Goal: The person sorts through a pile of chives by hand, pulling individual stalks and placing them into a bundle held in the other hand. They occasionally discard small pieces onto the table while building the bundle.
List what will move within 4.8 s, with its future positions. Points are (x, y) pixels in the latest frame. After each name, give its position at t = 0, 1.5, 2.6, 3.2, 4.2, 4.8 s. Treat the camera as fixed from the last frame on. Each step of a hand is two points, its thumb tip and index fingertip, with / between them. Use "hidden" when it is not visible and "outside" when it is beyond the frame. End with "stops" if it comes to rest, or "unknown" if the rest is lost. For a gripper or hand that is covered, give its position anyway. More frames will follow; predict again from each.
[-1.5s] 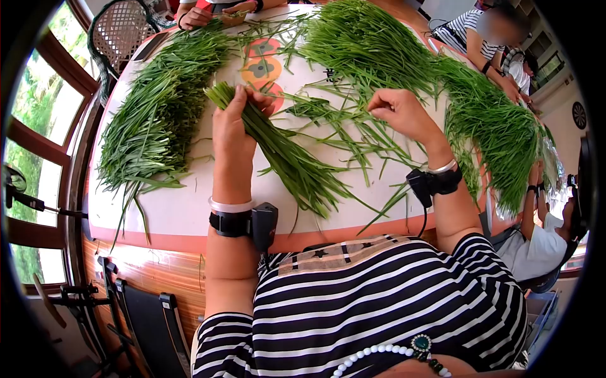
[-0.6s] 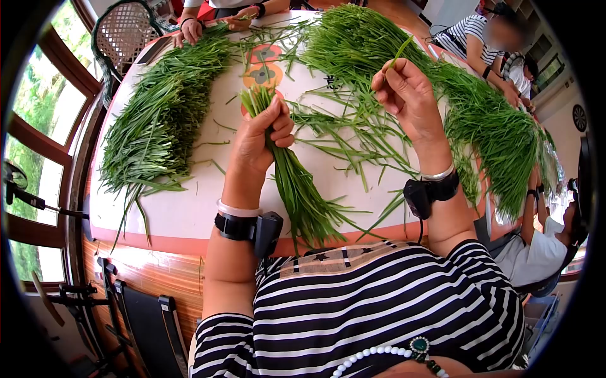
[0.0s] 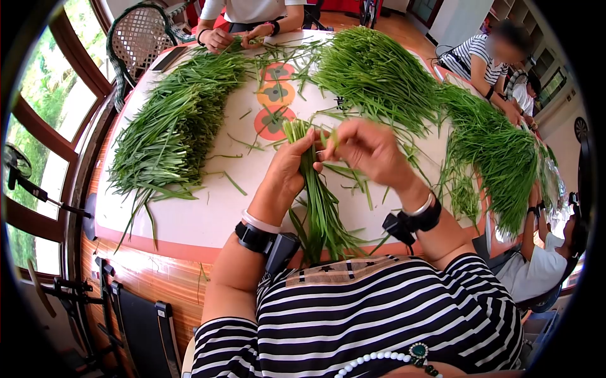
bundle of chives: (314, 189) (305, 181) (300, 185) (294, 179) (304, 188) (317, 188)
chive scraps: (360, 170) (360, 170) (360, 170) (370, 158) (452, 205) (459, 189)
left hand: (309, 128)/(321, 133) (301, 124)/(304, 130) (291, 121)/(296, 130) (273, 114)/(280, 121) (294, 123)/(298, 129) (305, 121)/(303, 132)
right hand: (336, 149)/(338, 148) (385, 90)/(390, 59) (357, 110)/(358, 107) (314, 165)/(313, 152) (444, 173)/(444, 171) (361, 106)/(361, 107)

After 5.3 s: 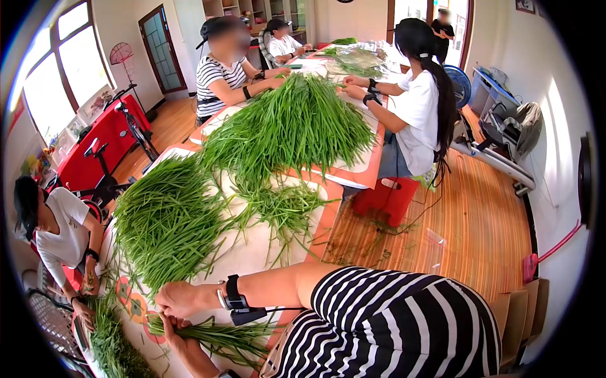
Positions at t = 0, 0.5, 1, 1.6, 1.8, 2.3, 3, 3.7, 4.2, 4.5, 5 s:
bundle of chives: (208, 333) (199, 341) (196, 339) (197, 341) (194, 340) (197, 341) (197, 340) (202, 338) (201, 339) stops
right hand: (168, 310)/(172, 307) (171, 264)/(170, 263) (165, 285)/(166, 282) (184, 321)/(181, 319) (183, 312)/(182, 311) (166, 295)/(165, 291) (167, 292)/(167, 287) (173, 304)/(171, 299) (176, 318)/(171, 316) (167, 300)/(164, 298) (159, 322)/(156, 319)

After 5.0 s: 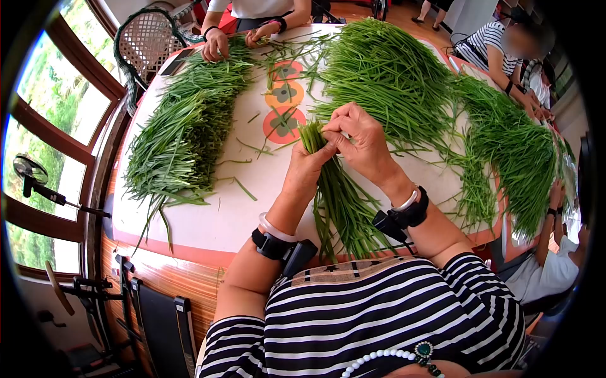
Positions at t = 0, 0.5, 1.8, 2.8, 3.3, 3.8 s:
bundle of chives: (331, 186) (300, 182) (323, 186) (320, 185) (294, 177) (311, 183)
left hand: (333, 140)/(336, 135) (283, 122)/(290, 130) (321, 132)/(326, 133) (317, 130)/(319, 124) (270, 117)/(282, 134) (305, 123)/(309, 127)
right hand: (329, 134)/(330, 128) (348, 131)/(345, 128) (334, 139)/(338, 135) (332, 137)/(336, 134) (347, 130)/(348, 125) (334, 133)/(338, 131)

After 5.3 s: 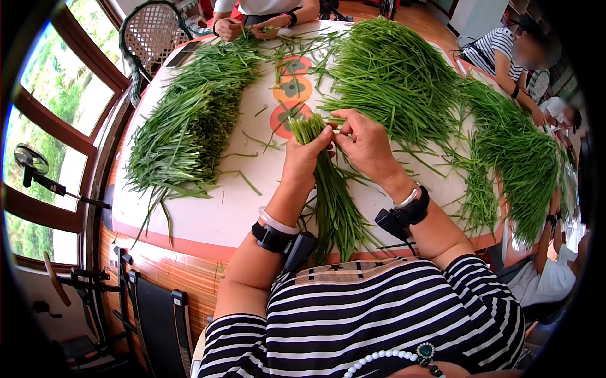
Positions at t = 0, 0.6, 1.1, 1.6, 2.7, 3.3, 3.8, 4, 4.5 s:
left hand: (329, 128)/(329, 126) (327, 129)/(328, 125) (310, 119)/(317, 120) (309, 117)/(315, 125) (312, 121)/(318, 134) (316, 123)/(319, 130) (303, 118)/(312, 119) (307, 117)/(314, 120) (317, 123)/(317, 131)
right hand: (335, 135)/(337, 124) (332, 140)/(341, 132) (333, 149)/(339, 149) (373, 115)/(375, 111) (365, 119)/(367, 115) (368, 114)/(370, 112) (341, 138)/(344, 133) (356, 130)/(359, 131) (362, 121)/(363, 118)

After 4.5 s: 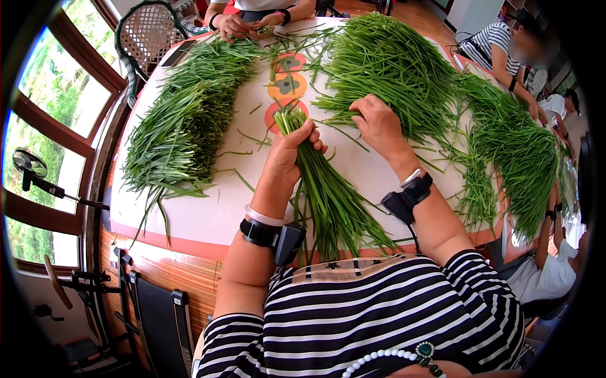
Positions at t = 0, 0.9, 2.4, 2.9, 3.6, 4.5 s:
right hand: (357, 116)/(358, 113) (356, 123)/(358, 121) (348, 124)/(350, 123) (338, 130)/(338, 128) (338, 136)/(334, 131) (345, 133)/(342, 130)

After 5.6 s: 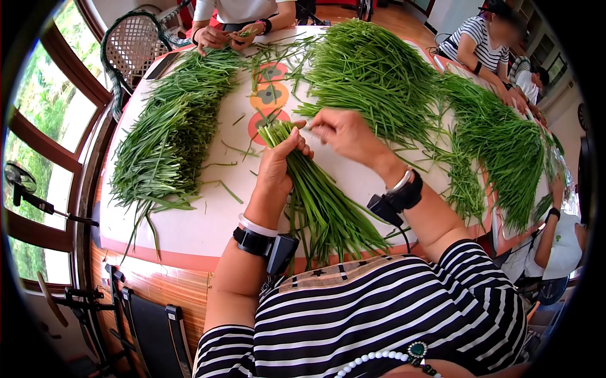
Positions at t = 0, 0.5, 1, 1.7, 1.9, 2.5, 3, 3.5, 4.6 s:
right hand: (315, 130)/(316, 128) (347, 105)/(346, 102) (326, 110)/(328, 108) (344, 147)/(346, 147) (344, 110)/(341, 106) (313, 126)/(313, 123) (340, 117)/(342, 114) (340, 112)/(344, 110) (312, 140)/(314, 137)

